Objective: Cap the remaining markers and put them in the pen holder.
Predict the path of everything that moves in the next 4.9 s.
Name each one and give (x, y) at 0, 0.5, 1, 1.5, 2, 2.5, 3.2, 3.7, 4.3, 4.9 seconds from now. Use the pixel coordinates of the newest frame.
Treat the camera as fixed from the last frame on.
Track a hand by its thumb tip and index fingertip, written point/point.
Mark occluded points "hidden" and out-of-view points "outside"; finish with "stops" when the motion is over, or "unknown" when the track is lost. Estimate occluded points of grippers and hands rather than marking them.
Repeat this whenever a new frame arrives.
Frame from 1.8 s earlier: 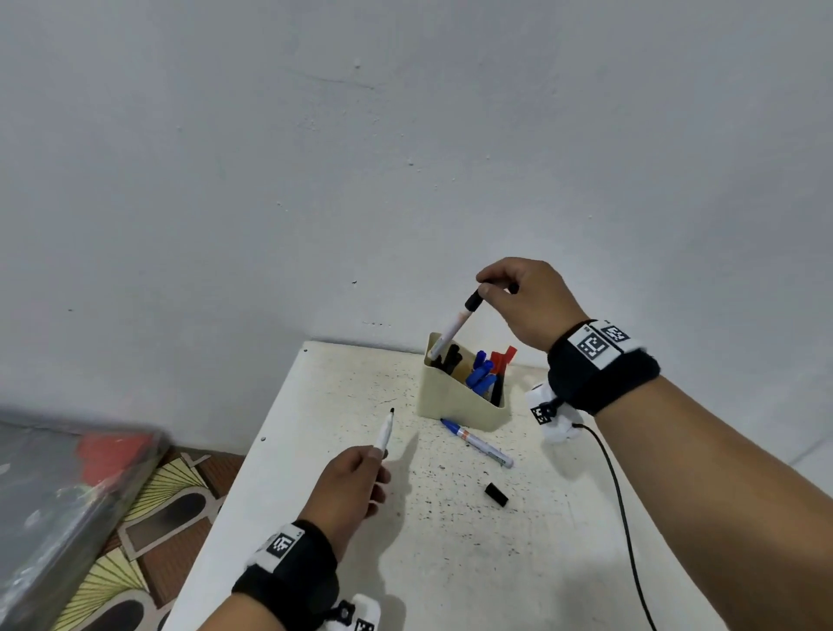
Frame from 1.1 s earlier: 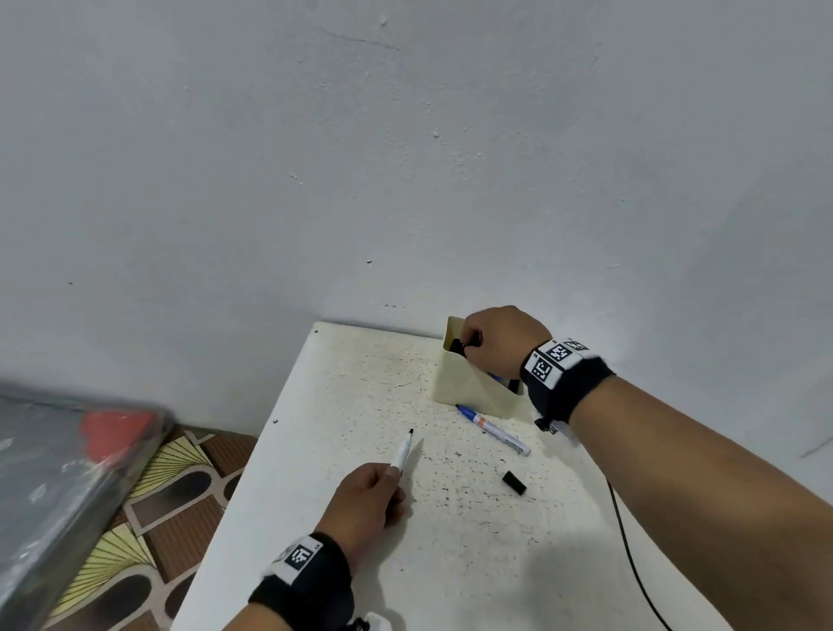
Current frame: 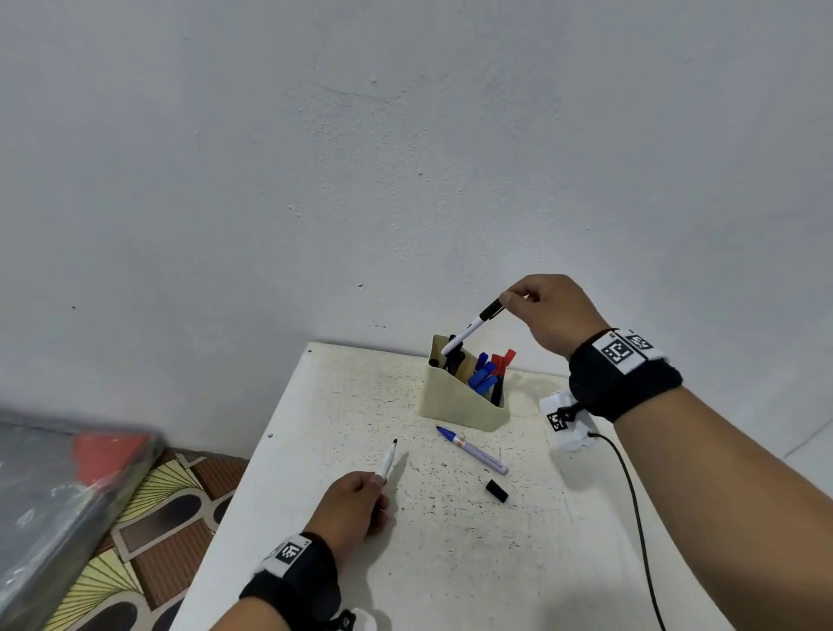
white marker with black tip: (387, 463) (388, 466) (389, 465) (389, 465) (388, 464) (390, 466) (390, 467) (388, 467) (388, 467) (374, 481)
slim black-capped white marker: (472, 327) (451, 353) hidden hidden hidden hidden hidden hidden hidden hidden
right hand: (506, 292)/(504, 303) (456, 332)/(464, 346) (453, 345)/(468, 355) (455, 338)/(468, 344) (440, 362)/(447, 365) (442, 337)/(448, 347) (444, 335)/(448, 346) (441, 361)/(452, 361) (439, 363)/(431, 366) (433, 360)/(428, 358)

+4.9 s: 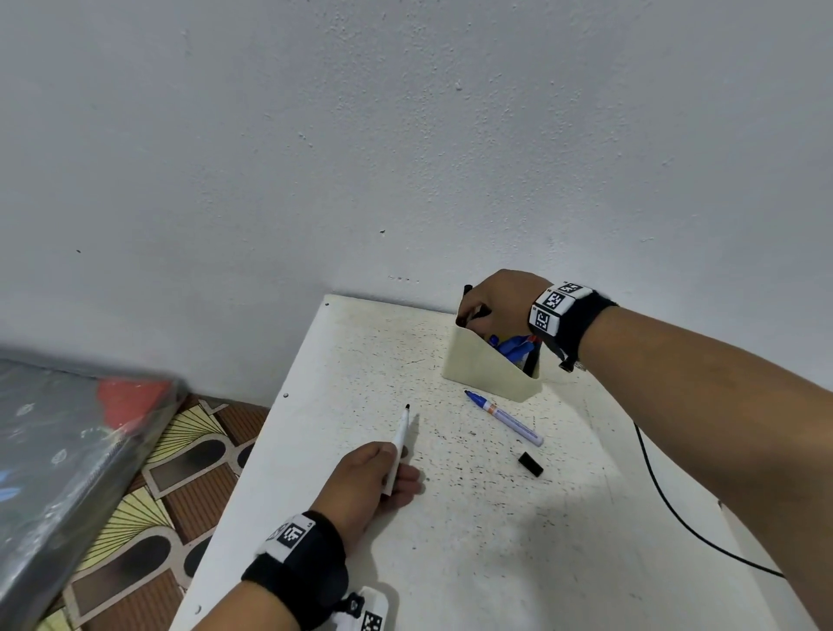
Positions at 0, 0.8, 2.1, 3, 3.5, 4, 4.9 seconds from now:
white marker with black tip: (397, 450) (434, 412) (417, 441) (412, 461) stops
black-capped whiteboard marker: hidden (516, 339) (520, 315) hidden hidden hidden hidden
left hand: (390, 446)/(411, 460) (428, 407)/(454, 420) (411, 437)/(432, 446) (413, 458)/(424, 471) stops
right hand: (466, 320)/(459, 318) (567, 298)/(560, 299) (552, 288)/(552, 310) (487, 312)/(487, 305) (500, 278)/(507, 278) (508, 299)/(498, 292) (520, 460)/(533, 455)

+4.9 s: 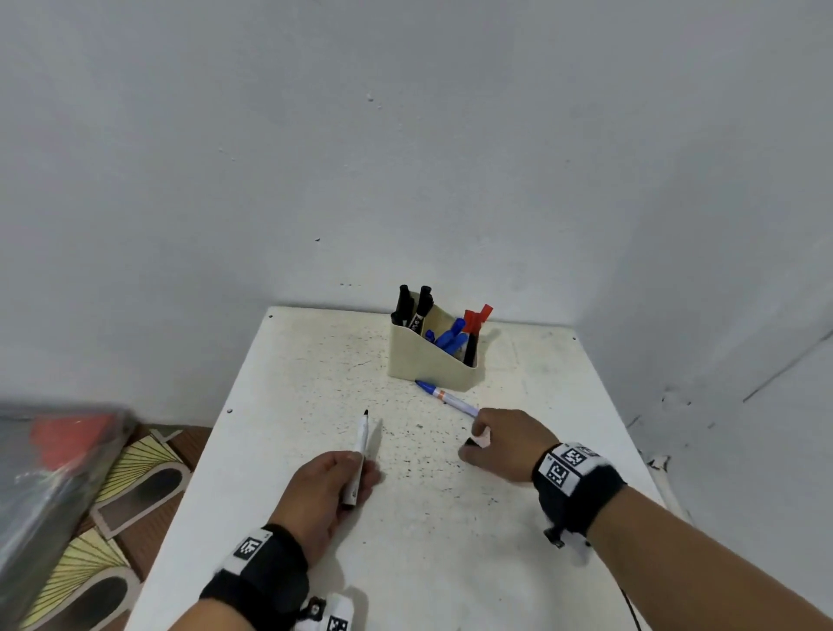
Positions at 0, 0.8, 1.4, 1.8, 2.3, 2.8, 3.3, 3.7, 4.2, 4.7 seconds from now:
white marker with black tip: (358, 459) (376, 436) (387, 468) (378, 467) (374, 491) (379, 501) (364, 482) (343, 462) (368, 450) (363, 446)
blue marker with orange-banded label: (450, 399) (438, 407) (435, 461) (396, 475) (438, 486) (449, 496) (419, 480) (379, 458) (401, 446) (392, 446)
black marker cap: (470, 445) (466, 421) (467, 488) (508, 489) (527, 435) (503, 428) (506, 426) hidden hidden hidden
black marker cap: hidden hidden hidden (530, 532) (578, 495) hidden hidden hidden hidden hidden
left hand: (357, 459)/(369, 468) (380, 431)/(396, 443) (411, 461)/(416, 477) (404, 485)/(414, 475) (423, 517)/(429, 497) (426, 528)/(434, 507) (408, 509)/(408, 493) (374, 475)/(376, 475) (395, 461)/(397, 464) (390, 458)/(393, 459)
right hand: (463, 446)/(476, 440) (454, 425)/(462, 437) (447, 494)/(444, 506) (516, 482)/(490, 481) (551, 443)/(542, 426) (527, 438)/(521, 426) (515, 432)/(516, 417) (475, 348)/(487, 347) (452, 305)/(461, 304) (452, 300)/(454, 293)

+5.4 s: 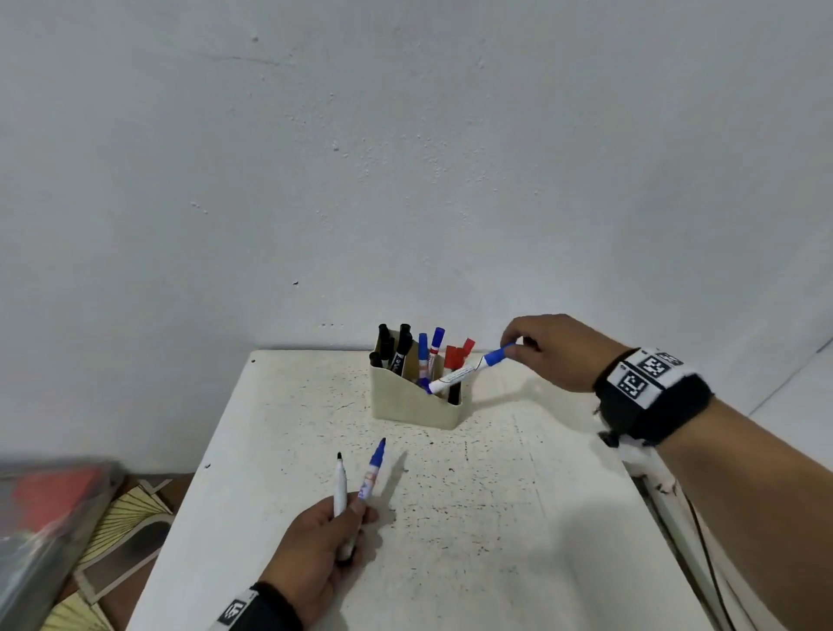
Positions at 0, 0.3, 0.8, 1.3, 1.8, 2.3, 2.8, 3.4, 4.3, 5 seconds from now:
white marker with black tip: (341, 501) (380, 492) (383, 522) (361, 515) (365, 532) (375, 540) (380, 541) (386, 542) (386, 542) hidden
blue marker with orange-banded label: (367, 485) (405, 492) (403, 531) (378, 515) (406, 570) (406, 570) (413, 555) (405, 552) (418, 560) (431, 542)
white whiteboard marker with blue tip: (462, 373) (440, 507) (427, 559) (388, 551) (348, 543) (367, 570) outside stops
blue marker cap: (496, 355) (462, 487) (441, 511) (454, 496) (438, 514) (449, 514) (449, 514) (469, 515) (448, 542) (450, 500)
left hand: (365, 501)/(373, 508) (397, 496)/(411, 510) (400, 536)/(407, 553) (370, 528)/(345, 559) (356, 539)/(348, 559) (364, 549)/(360, 528) (415, 579)/(400, 564) (376, 564)/(379, 568) (390, 565)/(393, 580) (416, 574)/(421, 584)
right hand: (507, 348)/(507, 353) (473, 472)/(476, 488) (448, 486)/(456, 516) (463, 479)/(465, 500) (449, 506)/(453, 502) (489, 501)/(488, 504) (506, 520)/(491, 513) (483, 513)/(477, 508) (460, 529)/(464, 542) (459, 506)/(459, 484)

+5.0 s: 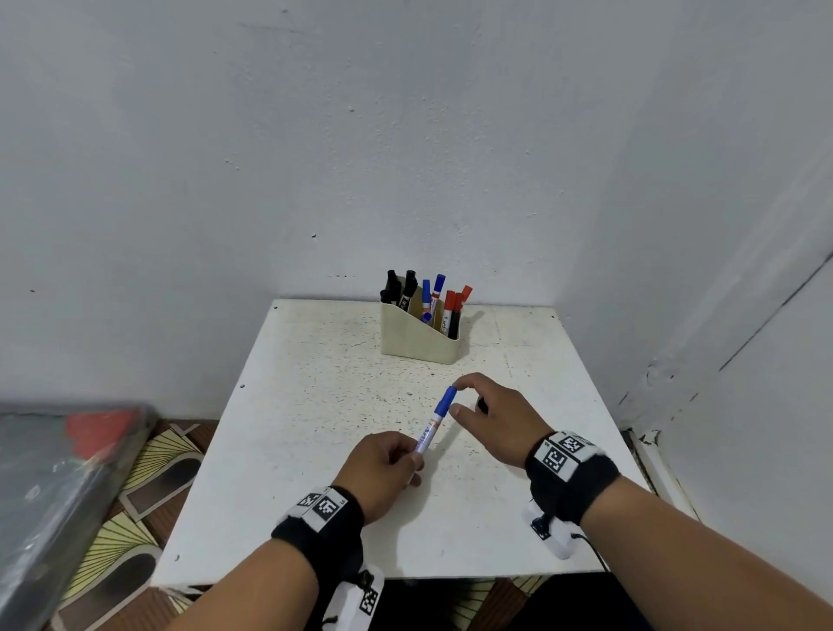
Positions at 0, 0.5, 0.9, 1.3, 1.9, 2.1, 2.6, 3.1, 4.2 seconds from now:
white marker with black tip: hidden hidden hidden (395, 450) (395, 424) (385, 398) (402, 412) (406, 415) (416, 416)
blue marker with orange-banded label: (429, 431) (435, 440) (449, 417) (456, 282) (434, 309) stops
black marker cap: hidden hidden hidden hidden hidden hidden (488, 364) (481, 362) (451, 379)
white whiteboard marker with blue tip: (394, 424) (394, 424) (394, 424) (394, 413) (383, 398) (379, 370) (387, 412) (366, 442) (369, 448)
blue marker cap: (445, 401) (450, 416) (467, 386) (476, 261) (435, 301) stops
left hand: (417, 454)/(420, 462) (419, 466)/(422, 477) (427, 454)/(427, 466) (392, 459)/(381, 433) (378, 431)/(370, 438) (379, 408)/(377, 422) (387, 404)/(398, 407) (386, 411)/(386, 416) (391, 410)/(389, 415)
right hand: (452, 403)/(453, 388) (456, 405)/(463, 411) (467, 378)/(469, 401) (472, 258)/(468, 267) (464, 304)/(458, 306) (489, 326)/(470, 314) (487, 375)/(480, 355) (498, 354)/(494, 358) (462, 368)/(478, 371)

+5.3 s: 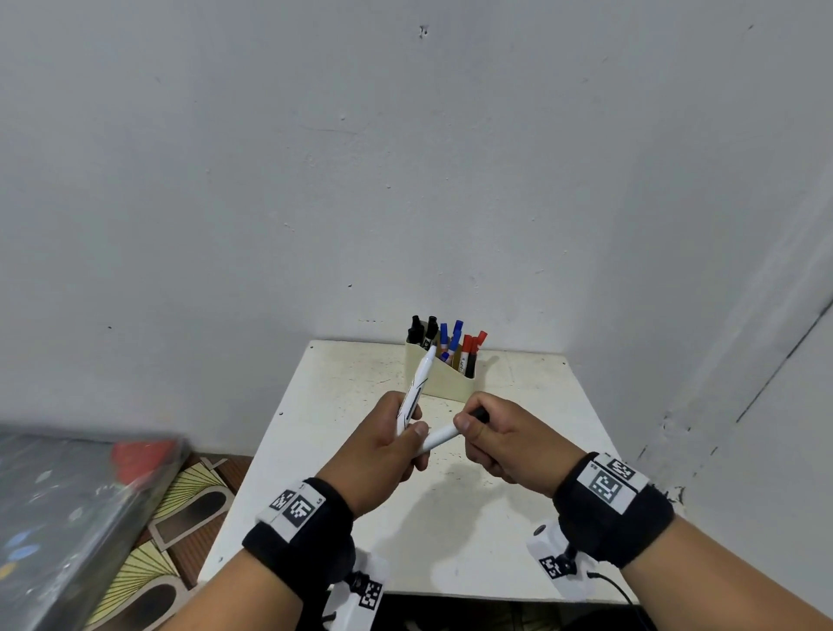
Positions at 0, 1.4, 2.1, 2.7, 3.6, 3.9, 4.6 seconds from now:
white marker with black tip: (441, 436) (441, 399) (424, 387) (446, 402) stops
black marker cap: (478, 416) (462, 383) (481, 425) (524, 392) hidden hidden hidden
black marker cap: hidden (458, 421) (442, 404) (500, 363) (474, 374) (473, 374) (492, 364)
white whiteboard marker with blue tip: (415, 389) (408, 385) (386, 374) (401, 376) stops
left hand: (420, 421)/(417, 423) (437, 409)/(428, 423) (423, 404)/(404, 416) (429, 410)/(432, 406) (435, 407)/(434, 406) (437, 408)/(437, 411) (430, 408)/(428, 409)
right hand: (460, 414)/(467, 429) (474, 382)/(449, 394) (443, 415)/(445, 396) (514, 357)/(510, 345) (480, 368)/(483, 366) (475, 372)/(481, 368) (502, 358)/(505, 357)

